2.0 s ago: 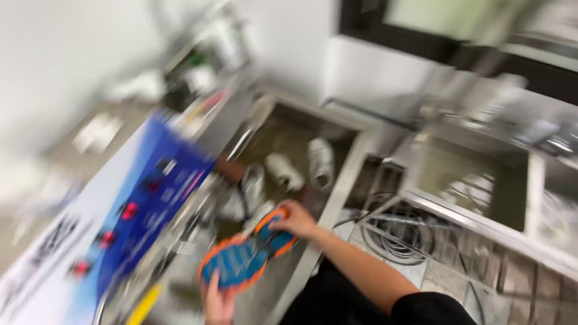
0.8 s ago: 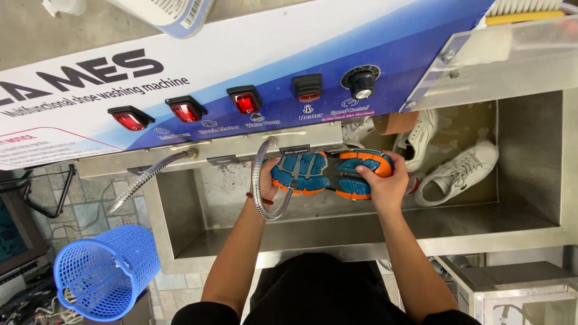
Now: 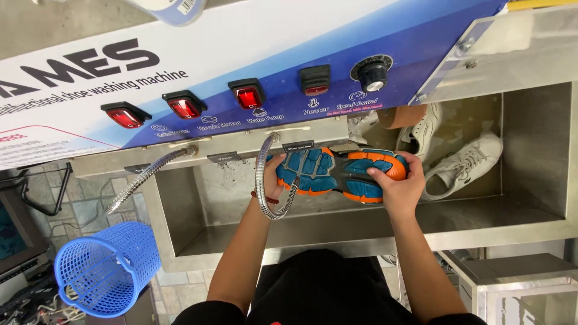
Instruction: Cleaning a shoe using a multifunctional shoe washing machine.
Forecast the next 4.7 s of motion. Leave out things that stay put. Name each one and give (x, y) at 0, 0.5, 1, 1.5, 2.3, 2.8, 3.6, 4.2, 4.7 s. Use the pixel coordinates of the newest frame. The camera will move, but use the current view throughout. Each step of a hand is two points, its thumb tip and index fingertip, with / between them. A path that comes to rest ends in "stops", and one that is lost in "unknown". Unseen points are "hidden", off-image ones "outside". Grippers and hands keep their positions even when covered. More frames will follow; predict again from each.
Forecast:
sandal-style shoe with blue and orange sole: (340, 174) (343, 173) (339, 175) (339, 176) (345, 174) (353, 180) (359, 202) (352, 202) (346, 206)
left hand: (284, 153)/(287, 151) (285, 151)/(292, 151) (282, 153)/(289, 150) (293, 170)/(290, 161) (310, 192)/(301, 165) (320, 210)/(305, 185) (337, 239)/(326, 221) (338, 246)/(325, 213) (343, 257)/(321, 224)
right hand: (371, 168)/(395, 155) (371, 173)/(401, 159) (366, 184)/(396, 169) (397, 173)/(402, 165) (419, 172)/(410, 173) (430, 178)/(411, 177) (434, 183)/(407, 181) (419, 178)/(392, 178) (391, 175)/(367, 177)

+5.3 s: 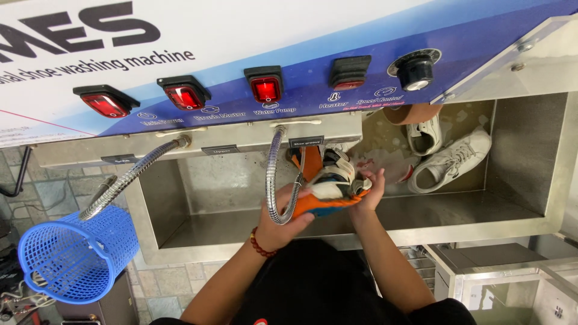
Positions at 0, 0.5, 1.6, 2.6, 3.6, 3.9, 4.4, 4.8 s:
sandal-style shoe with blue and orange sole: (330, 185) (349, 192) (351, 206) (330, 170) (327, 173) (331, 177) stops
left hand: (314, 221)/(309, 193) (322, 232)/(327, 194) (350, 219)/(355, 202) (281, 136)/(292, 140) (277, 142)/(286, 143) (289, 161)/(293, 153) (295, 175)/(296, 160) (286, 151)/(296, 159)
right hand: (383, 172)/(361, 171) (394, 165)/(380, 169) (346, 186)/(340, 184) (390, 158)/(380, 170) (388, 167)/(383, 181) (396, 178)/(385, 180) (397, 174)/(384, 173) (394, 163)/(383, 168)

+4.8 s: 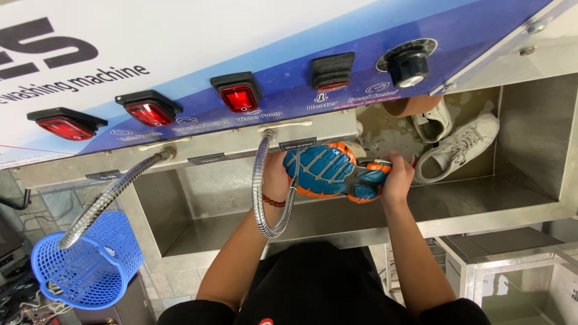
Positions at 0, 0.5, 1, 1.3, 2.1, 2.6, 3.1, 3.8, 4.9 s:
sandal-style shoe with blue and orange sole: (334, 171) (328, 168) (320, 165) (323, 163) (324, 166) (324, 157) (321, 155) (321, 150) (316, 153)
left hand: (283, 149)/(294, 156) (270, 147)/(275, 142) (244, 138)/(247, 130) (235, 136)/(247, 129) (253, 147)/(255, 137) (241, 137)/(253, 134) (258, 146)/(251, 134) (215, 138)/(228, 124) (227, 147)/(240, 134)
right hand: (396, 154)/(385, 159) (390, 151)/(381, 151) (365, 146)/(369, 138) (365, 146)/(375, 137) (375, 144)/(379, 136) (381, 132)/(382, 130) (375, 127)/(375, 125) (369, 125)/(362, 104) (382, 125)/(372, 108)

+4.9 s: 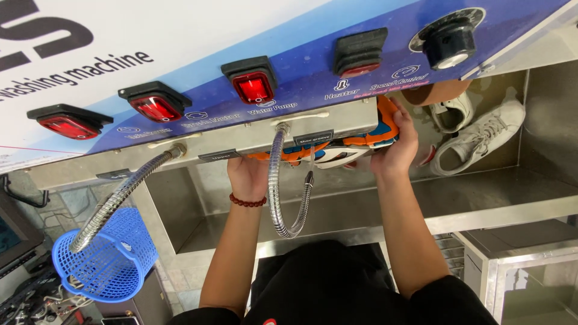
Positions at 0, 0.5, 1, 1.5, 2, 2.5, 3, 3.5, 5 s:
sandal-style shoe with blue and orange sole: (330, 146) (328, 152) (332, 149) (333, 147) (325, 161) (330, 176) (321, 190) (353, 203) (344, 240)
left hand: (237, 142)/(250, 128) (253, 160)/(256, 141) (239, 140)/(251, 130) (235, 143)/(250, 131) (252, 166)/(253, 145) (268, 195)/(259, 169) (294, 248)/(283, 188) (317, 258)/(335, 208) (324, 292)/(320, 245)
right hand: (401, 114)/(389, 96) (398, 124)/(388, 102) (402, 112)/(393, 86) (406, 116)/(395, 96) (399, 139)/(391, 116) (409, 155)/(400, 127) (397, 155)/(378, 132) (421, 158)/(401, 138) unknown

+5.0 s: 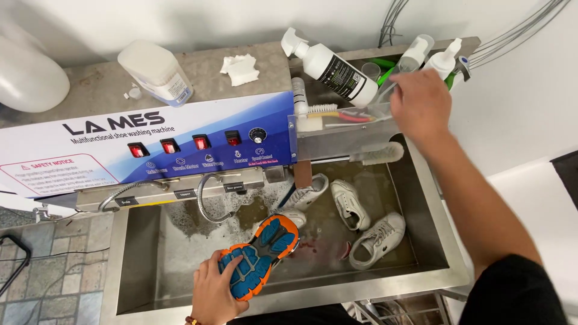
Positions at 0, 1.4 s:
white spray bottle with black label: (334, 72) (326, 50)
right hand: (396, 89)/(393, 83) (321, 81)/(340, 53)

